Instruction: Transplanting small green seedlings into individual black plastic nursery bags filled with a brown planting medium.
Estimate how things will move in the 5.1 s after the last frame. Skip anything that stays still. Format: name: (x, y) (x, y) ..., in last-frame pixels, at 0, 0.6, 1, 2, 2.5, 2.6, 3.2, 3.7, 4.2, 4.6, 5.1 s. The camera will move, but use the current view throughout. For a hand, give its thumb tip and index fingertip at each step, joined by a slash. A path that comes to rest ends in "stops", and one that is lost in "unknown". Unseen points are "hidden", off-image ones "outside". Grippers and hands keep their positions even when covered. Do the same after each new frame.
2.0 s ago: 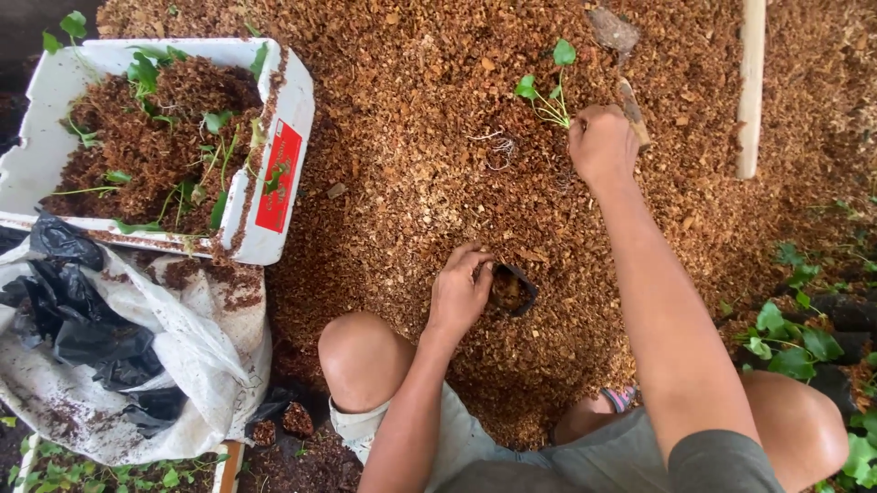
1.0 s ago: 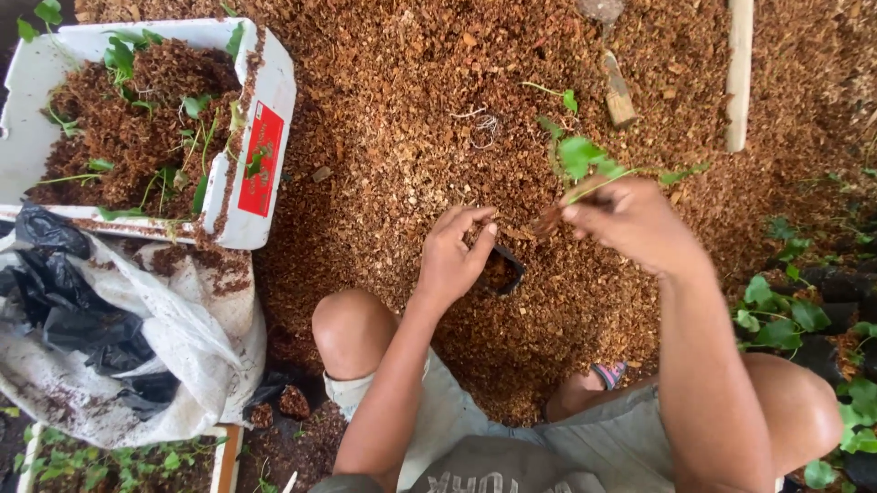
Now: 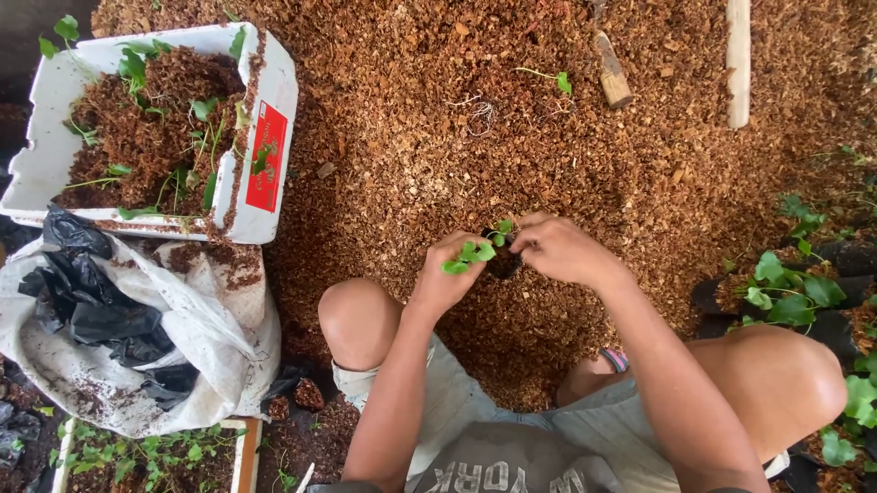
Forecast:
small green seedling: (481, 248) (481, 259) (491, 275) (493, 275) (487, 262) (487, 264) (494, 262) (493, 262) (493, 266) (501, 277) (506, 285)
left hand: (484, 254)/(490, 244) (486, 260)/(489, 250) (489, 266)/(496, 255) (479, 268)/(489, 258) (484, 262)/(488, 253) (483, 265)/(487, 255) (487, 261)/(491, 252) (490, 259)/(490, 250) (488, 257)/(490, 252) (485, 262)/(490, 260) (488, 261)/(495, 262)
right hand: (530, 253)/(519, 250) (519, 249)/(513, 244) (521, 262)/(514, 261) (522, 268)/(516, 264) (515, 255)/(512, 248) (517, 260)/(509, 249) (509, 260)/(502, 247) (533, 269)/(525, 255) (540, 260)/(530, 253) (552, 263)/(559, 230) (519, 245)/(505, 232)

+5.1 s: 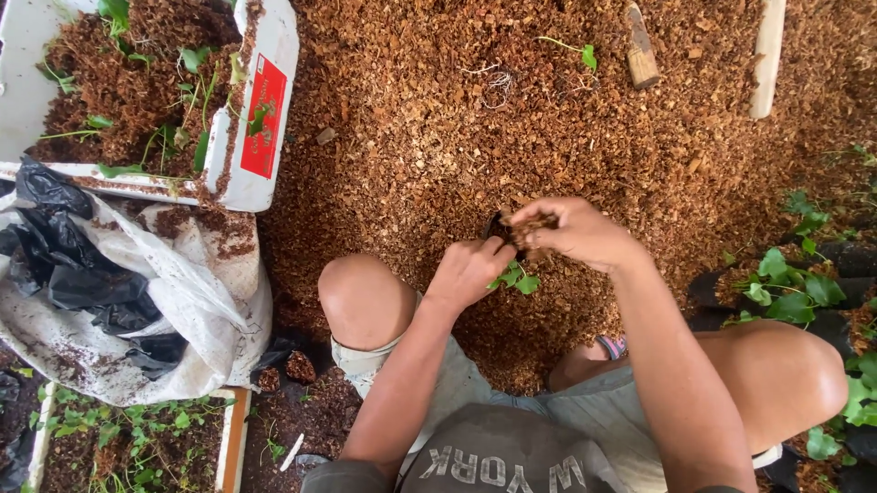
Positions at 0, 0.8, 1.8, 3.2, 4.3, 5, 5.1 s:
small green seedling: (515, 277) (509, 268) (509, 272) (512, 269) (504, 228) stops
left hand: (498, 250)/(505, 252) (502, 251)/(506, 248) (501, 251)/(503, 249) (498, 254)/(503, 251) (496, 226)/(498, 224) (498, 226)/(496, 233) (498, 226)/(494, 232)
right hand: (535, 237)/(519, 222) (559, 198)/(552, 200) (542, 237)/(519, 218) (515, 230)/(505, 224) (550, 248)/(545, 237) (527, 249)/(522, 228) (533, 253)/(526, 230)

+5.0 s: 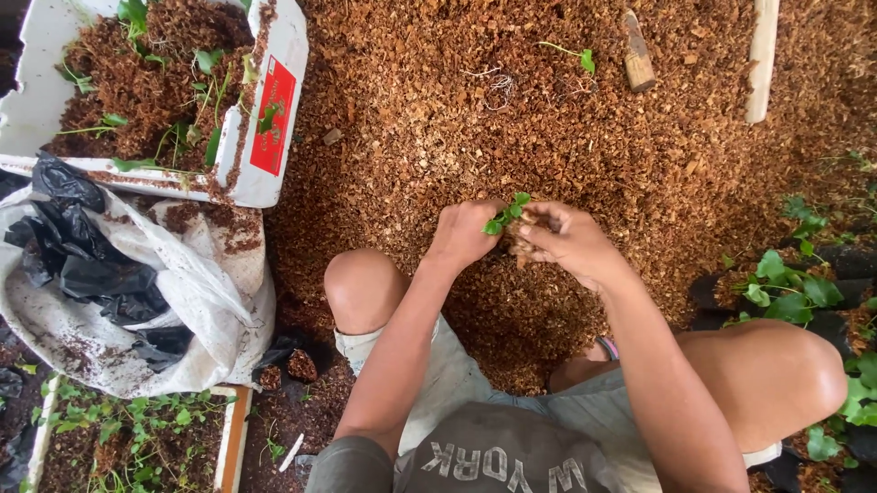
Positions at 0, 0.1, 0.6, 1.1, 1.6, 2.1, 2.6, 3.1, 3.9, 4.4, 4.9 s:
small green seedling: (507, 215) (508, 215) (506, 228) (509, 239) (511, 235) (509, 226) (513, 229) (518, 232) (524, 241) (515, 252) (521, 250)
black plastic nursery bag: (513, 238) (512, 239) (510, 242) (517, 228) stops
left hand: (500, 219)/(498, 225) (500, 219)/(496, 225) (497, 220)/(499, 225) (501, 227)/(505, 226) (502, 225)/(509, 211) (507, 223)/(508, 220) (504, 236)/(511, 209) (496, 233)/(514, 214) (507, 240)/(514, 229) (503, 242)/(513, 223) (507, 247)/(511, 228)
right hand: (528, 238)/(524, 218) (534, 242)/(528, 221) (530, 245)/(521, 234) (535, 240)/(535, 228) (525, 250)/(532, 238) (527, 239)/(532, 233) (529, 248)/(532, 239) (526, 242)/(530, 231) (531, 248)/(531, 214) (529, 237)/(526, 234) (550, 240)/(536, 229)

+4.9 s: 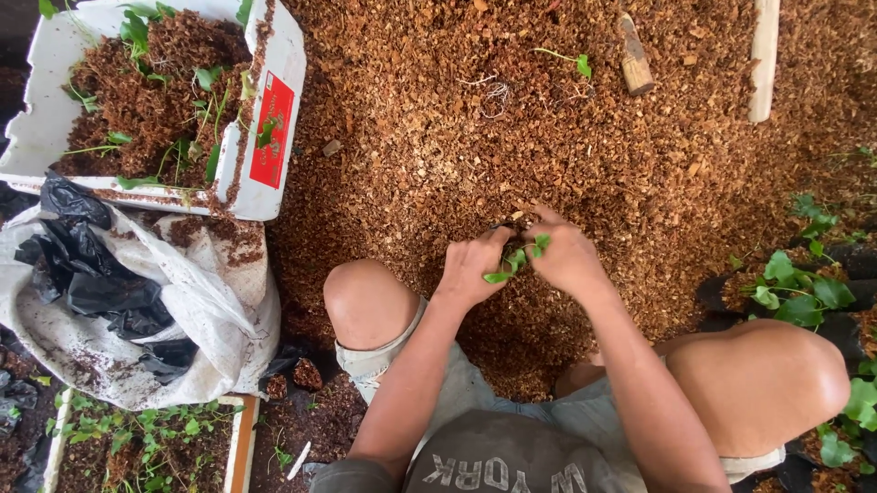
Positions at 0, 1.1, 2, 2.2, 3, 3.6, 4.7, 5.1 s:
small green seedling: (515, 262) (501, 232) (507, 242) (503, 244) (505, 221) (508, 231) (502, 243) (490, 244)
left hand: (501, 259)/(505, 240) (500, 234)/(507, 228) (512, 245)/(495, 209) (509, 253)/(484, 221) (511, 250)/(510, 224) (516, 247)/(516, 222) (496, 254)/(502, 224) (487, 257)/(486, 228)
right hand: (543, 252)/(529, 241) (544, 251)/(535, 226) (538, 249)/(529, 237) (550, 243)/(533, 216) (528, 268)/(543, 228) (540, 260)/(538, 246) (528, 252)/(524, 243) (537, 245)/(530, 236)

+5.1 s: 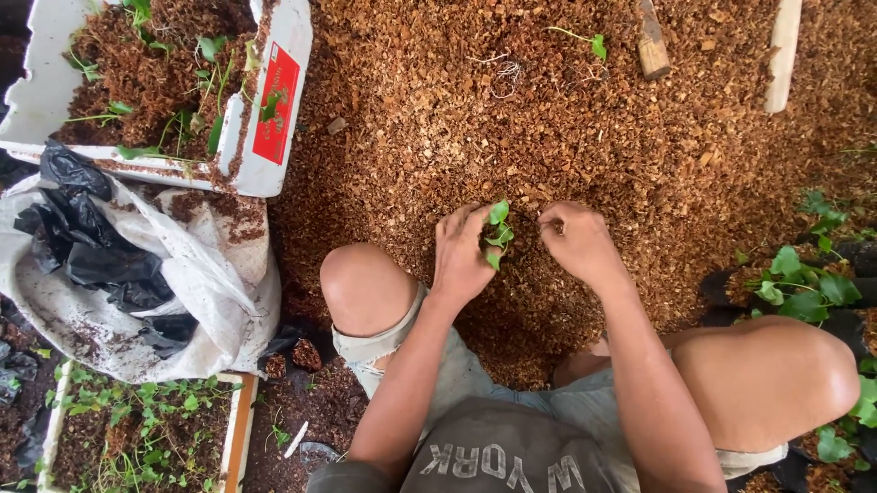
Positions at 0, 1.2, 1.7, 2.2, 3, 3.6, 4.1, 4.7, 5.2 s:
small green seedling: (499, 233) (503, 230) (501, 236) (517, 230) (506, 213) (509, 227) (515, 246) (507, 225) (510, 229)
left hand: (494, 246)/(495, 216) (518, 242)/(521, 230) (514, 241)/(513, 229) (519, 252)/(516, 224) (500, 235)/(501, 210) (514, 238)/(513, 232) (512, 242)/(513, 241) (506, 245)/(506, 220) (497, 245)/(496, 230)
right hand: (547, 235)/(540, 226) (567, 245)/(565, 232) (539, 236)/(531, 221) (537, 238)/(530, 227) (531, 260)/(536, 246) (546, 258)/(542, 248) (539, 223)/(520, 203) (527, 241)/(522, 232) (529, 244)/(529, 234)

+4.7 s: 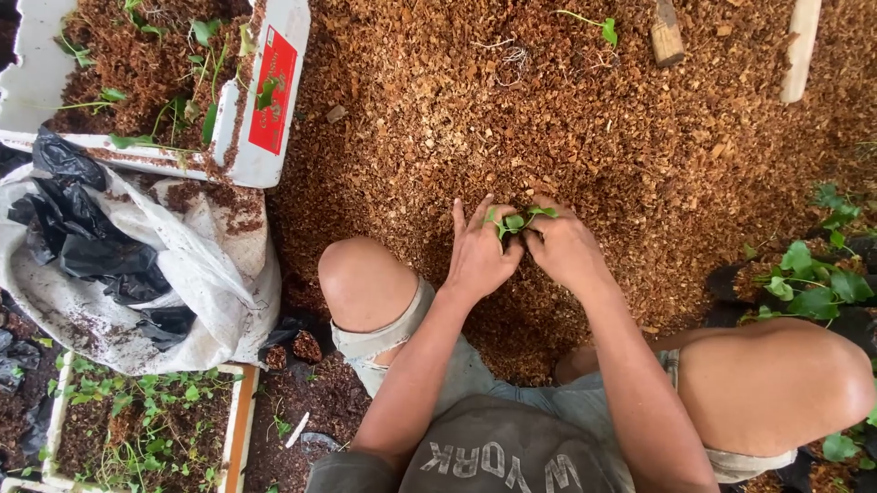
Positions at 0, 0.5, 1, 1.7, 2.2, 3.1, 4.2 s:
small green seedling: (514, 222) (517, 225) (515, 221) (511, 223) (500, 220) (512, 218) (530, 232)
left hand: (513, 242)/(512, 216) (503, 241)/(502, 226) (505, 242)/(506, 216) (521, 237)/(516, 225) (509, 234)/(507, 217) (514, 244)/(488, 217) (527, 238)/(527, 226)
right hand: (534, 237)/(529, 228) (537, 242)/(536, 230) (535, 242)/(531, 228) (546, 253)/(544, 237) (546, 231)/(537, 209) (546, 250)/(540, 210) (550, 255)/(544, 234)

